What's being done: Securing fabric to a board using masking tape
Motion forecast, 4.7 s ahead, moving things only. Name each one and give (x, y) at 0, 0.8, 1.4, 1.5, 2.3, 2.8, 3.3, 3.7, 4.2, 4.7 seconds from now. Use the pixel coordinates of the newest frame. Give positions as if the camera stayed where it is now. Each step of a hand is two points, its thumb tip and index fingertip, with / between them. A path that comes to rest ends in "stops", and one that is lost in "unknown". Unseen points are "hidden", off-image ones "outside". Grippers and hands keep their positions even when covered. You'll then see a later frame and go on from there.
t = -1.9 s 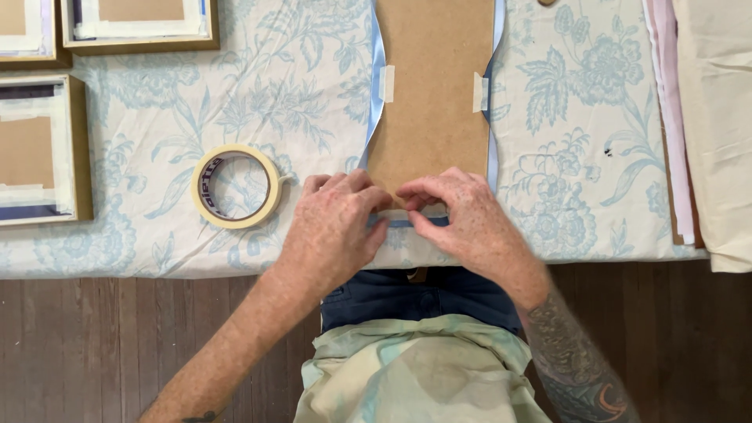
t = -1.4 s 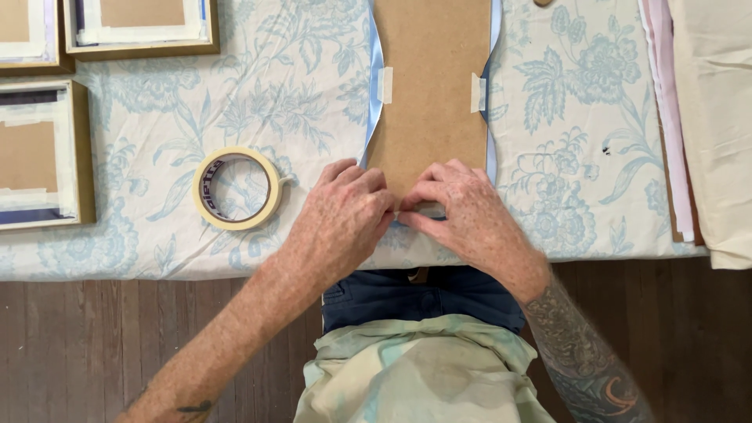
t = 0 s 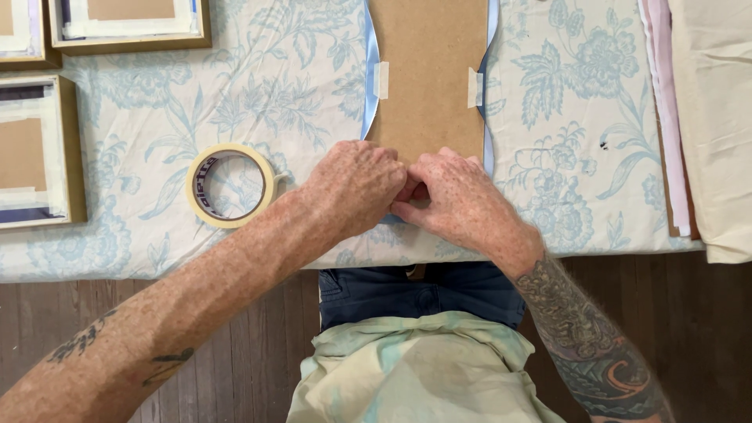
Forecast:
short strip of masking tape: hidden hidden hidden hidden hidden hidden (271, 200) (317, 203) (370, 206) (371, 205)
left hand: (379, 201)/(379, 195) (383, 213)/(375, 174) (374, 212)/(381, 177) (378, 209)/(377, 184) (270, 203)/(253, 166) (281, 200)/(288, 188) (265, 197)/(269, 192) (267, 185)/(273, 166) (368, 229)/(366, 197) (352, 217)/(357, 196)
right hand: (390, 208)/(405, 201) (398, 202)/(408, 190) (405, 214)/(407, 193) (420, 193)/(423, 187) (274, 191)/(254, 160) (289, 207)/(284, 187) (274, 203)/(271, 201) (351, 277)/(342, 260) (375, 219)/(373, 207) (374, 211)/(378, 185)

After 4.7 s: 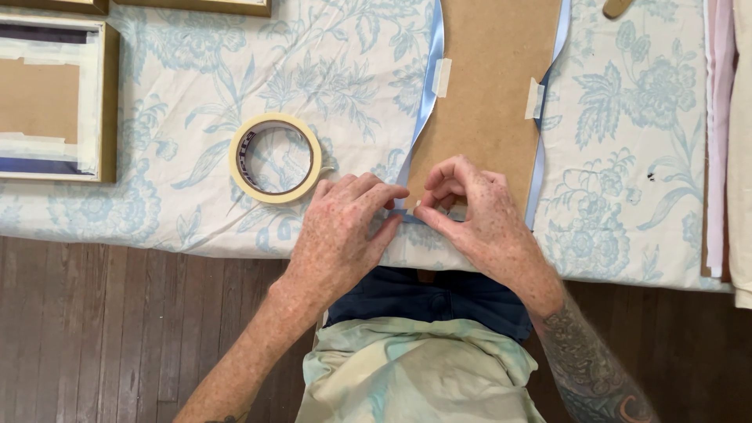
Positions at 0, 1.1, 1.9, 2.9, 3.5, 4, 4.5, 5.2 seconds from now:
left hand: (397, 218)/(407, 198) (393, 213)/(406, 194) (403, 213)/(410, 191) (405, 212)/(409, 212) (404, 218)/(403, 213) (410, 209)/(402, 209) (406, 209)/(402, 203) (400, 210)/(392, 211)
right hand: (418, 214)/(428, 189) (412, 217)/(420, 193) (433, 212)/(435, 195) (416, 222)/(413, 206) (418, 216)/(418, 212) (420, 215)/(420, 208) (417, 211)/(425, 204) (413, 216)/(424, 205)

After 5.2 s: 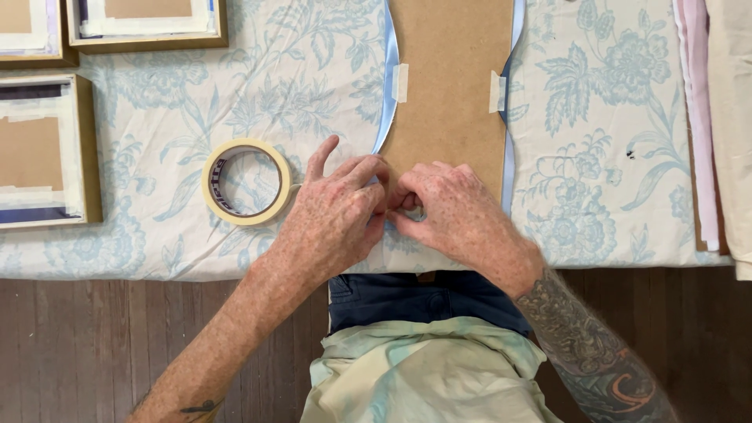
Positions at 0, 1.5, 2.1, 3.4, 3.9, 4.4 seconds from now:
left hand: (377, 216)/(367, 217) (378, 208)/(377, 181) (395, 244)/(393, 214) (292, 221)/(300, 196) (393, 251)/(379, 220) (400, 242)/(387, 222)
right hand: (390, 220)/(400, 209) (398, 211)/(403, 192) (456, 209)/(461, 199) (346, 223)/(324, 202) (428, 231)/(414, 223) (427, 218)/(418, 210)

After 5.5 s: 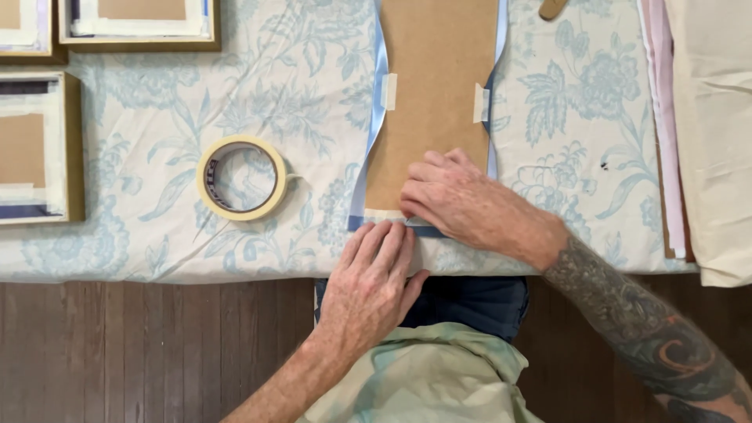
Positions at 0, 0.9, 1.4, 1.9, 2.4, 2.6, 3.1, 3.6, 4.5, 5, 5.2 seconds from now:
masking tape roll: (242, 177) (242, 177) (242, 177) (242, 177) (229, 180) (234, 180) (239, 180) (253, 171) stops
short strip of masking tape: hidden hidden hidden hidden hidden hidden (290, 175) (361, 194) (488, 227) (475, 221) (472, 220)
left hand: (427, 267)/(409, 229) (429, 257)/(414, 237) (447, 270)/(430, 221) (280, 212)/(265, 181) (276, 196)/(278, 169) (284, 193)/(287, 181) (286, 182)/(292, 178) (300, 185)/(296, 140) (483, 240)/(489, 207) (465, 229)/(480, 201) (461, 230)/(478, 199)
right hand: (402, 206)/(416, 207) (415, 227)/(428, 220) (457, 220)/(463, 214) (336, 212)/(320, 159) (294, 198)/(287, 175) (290, 194)/(287, 181) (295, 182)/(292, 178) (432, 279)/(428, 264) (490, 233)/(496, 207) (483, 232)/(491, 206) (482, 231)/(489, 203)

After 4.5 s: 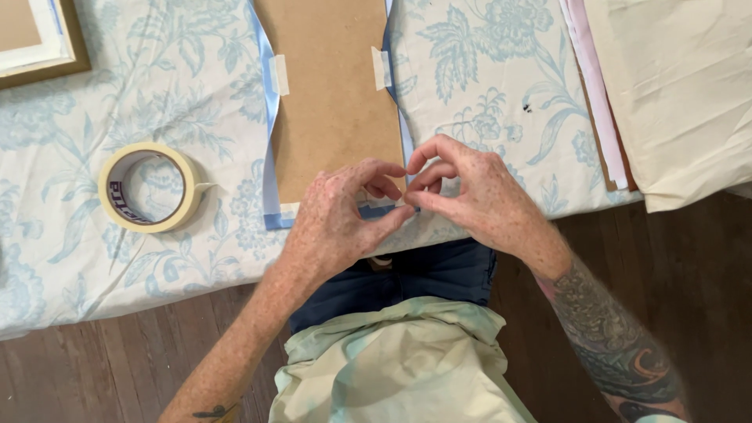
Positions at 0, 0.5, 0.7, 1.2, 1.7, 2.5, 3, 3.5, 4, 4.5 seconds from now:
left hand: (406, 212)/(405, 176) (392, 203)/(400, 172) (390, 205)/(399, 170) (390, 204)/(397, 170) (390, 209)/(399, 173) (393, 203)/(389, 202) (391, 197)/(383, 200) (393, 200)/(381, 203) (393, 195)/(381, 198) (398, 201)/(381, 191)
right hand: (406, 203)/(407, 176) (404, 204)/(406, 175) (404, 202)/(406, 172) (402, 202)/(401, 174) (401, 205)/(401, 184) (408, 203)/(410, 200) stops

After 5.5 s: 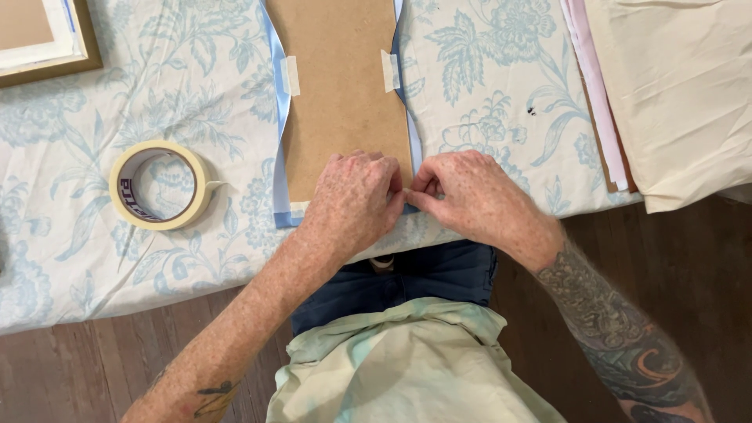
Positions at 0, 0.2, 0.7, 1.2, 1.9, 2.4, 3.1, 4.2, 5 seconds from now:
brown board with blue fabric: (340, 69) (340, 69) (340, 69) (340, 69) (340, 69) (340, 69) (348, 77) (325, 89) (314, 84)
short strip of masking tape: (298, 209) (298, 209) (298, 209) (298, 209) (298, 209) (298, 209) (313, 213) outside hidden
left hand: (398, 195)/(389, 197) (400, 195)/(388, 196) (401, 193)/(388, 196) (400, 183)/(390, 183) (414, 245)/(404, 198) (384, 239)/(399, 231) (385, 264)/(366, 228) outside (365, 260)/(347, 230)
right hand: (411, 198)/(418, 195) (411, 196)/(417, 195) (414, 199)/(419, 188) (419, 186)/(425, 173) (435, 210)/(410, 193) (421, 138)/(408, 106) outside (402, 269)/(372, 248) (336, 198)/(348, 201)

